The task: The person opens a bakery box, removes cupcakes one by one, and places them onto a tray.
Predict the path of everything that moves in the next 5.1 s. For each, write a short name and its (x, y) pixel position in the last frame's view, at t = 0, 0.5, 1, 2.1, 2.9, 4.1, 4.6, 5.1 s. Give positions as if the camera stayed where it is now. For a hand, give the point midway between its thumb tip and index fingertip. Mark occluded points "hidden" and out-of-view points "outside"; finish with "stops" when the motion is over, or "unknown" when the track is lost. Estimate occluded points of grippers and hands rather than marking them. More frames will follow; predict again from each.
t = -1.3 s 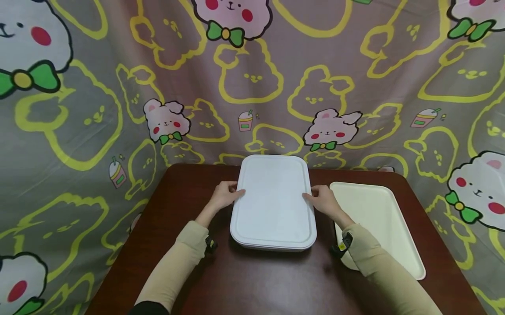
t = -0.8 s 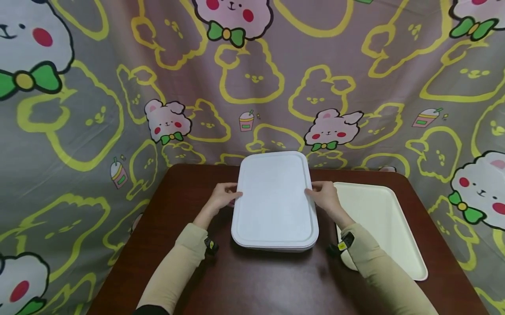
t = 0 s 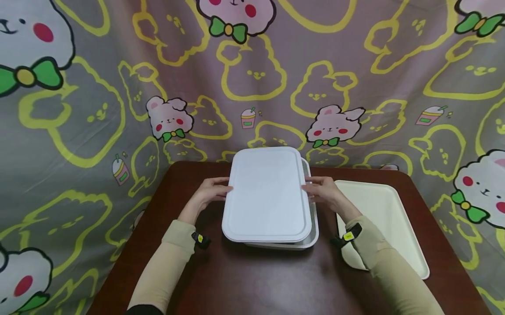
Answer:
white box lid: (267, 193) (242, 194) (222, 195) (193, 196) (194, 207) stops
left hand: (231, 183) (207, 185) (187, 186) (163, 194) (171, 204) (220, 210) (246, 223) (250, 226)
right hand: (302, 183) (278, 184) (256, 183) (222, 186) (216, 209) (263, 175) (280, 182) (281, 185)

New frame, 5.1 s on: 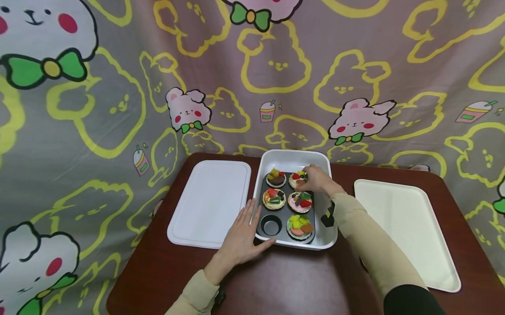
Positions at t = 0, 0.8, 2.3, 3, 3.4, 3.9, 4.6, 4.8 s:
cream cupcake with strawberry and brown wafer: (298, 180) (301, 174) (373, 188) (411, 194) (409, 193) stops
right hand: (299, 182) (300, 175) (377, 190) (410, 193) (410, 193) (408, 192) (395, 186) (367, 189)

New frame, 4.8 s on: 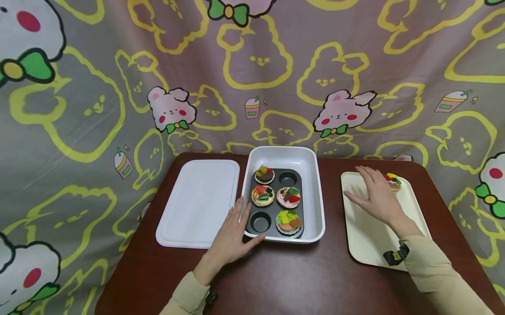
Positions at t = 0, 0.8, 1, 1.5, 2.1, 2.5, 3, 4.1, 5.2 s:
pink-frosted cupcake with strawberry: (289, 197) (289, 197) (289, 197) (289, 196) (289, 196) (289, 197) (289, 194) (298, 181) (348, 179)
right hand: (352, 181) (294, 197) (290, 197) (287, 198) (286, 199) (287, 199) (286, 196) (296, 183) (349, 179)

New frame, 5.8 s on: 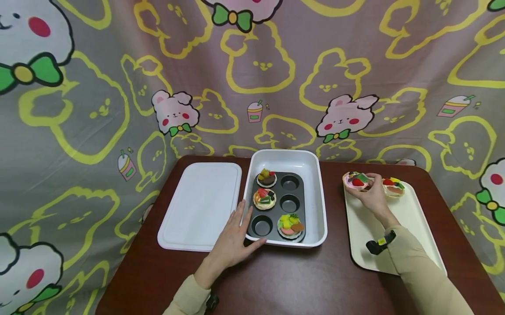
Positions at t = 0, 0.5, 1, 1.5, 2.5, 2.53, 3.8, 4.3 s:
cupcake with yellow-green fruit topping: (290, 227) (290, 227) (290, 227) (290, 227) (290, 227) (290, 227) (289, 226) (293, 217)
right hand: (358, 182) (359, 182) (359, 183) (357, 177) (299, 220) (298, 221) (287, 228) (289, 218)

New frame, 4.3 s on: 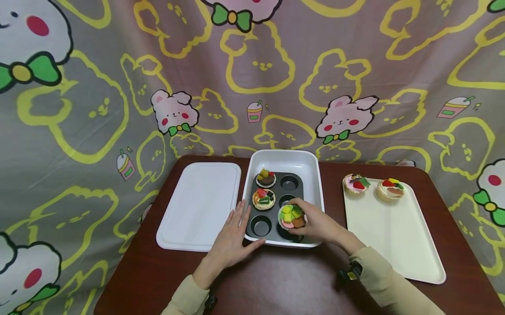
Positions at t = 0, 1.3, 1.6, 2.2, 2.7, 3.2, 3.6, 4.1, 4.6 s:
cupcake with yellow-green fruit topping: (292, 217) (361, 206) (380, 209) (397, 210) stops
right hand: (288, 219) (362, 207) (379, 209) (399, 210) (405, 211) (407, 209) (402, 199) (345, 176) (302, 171)

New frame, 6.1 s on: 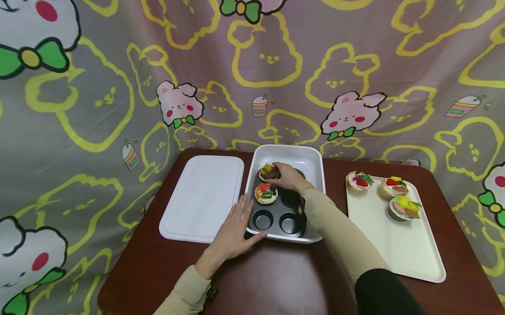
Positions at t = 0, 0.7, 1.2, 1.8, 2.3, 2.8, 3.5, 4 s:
chocolate cupcake with yellow topping: (269, 172) (268, 172) (269, 174) (270, 173) (271, 169) (274, 164) (289, 166) (307, 172)
right hand: (268, 173) (267, 177) (267, 178) (268, 176) (268, 171) (270, 167) (287, 167) (305, 173)

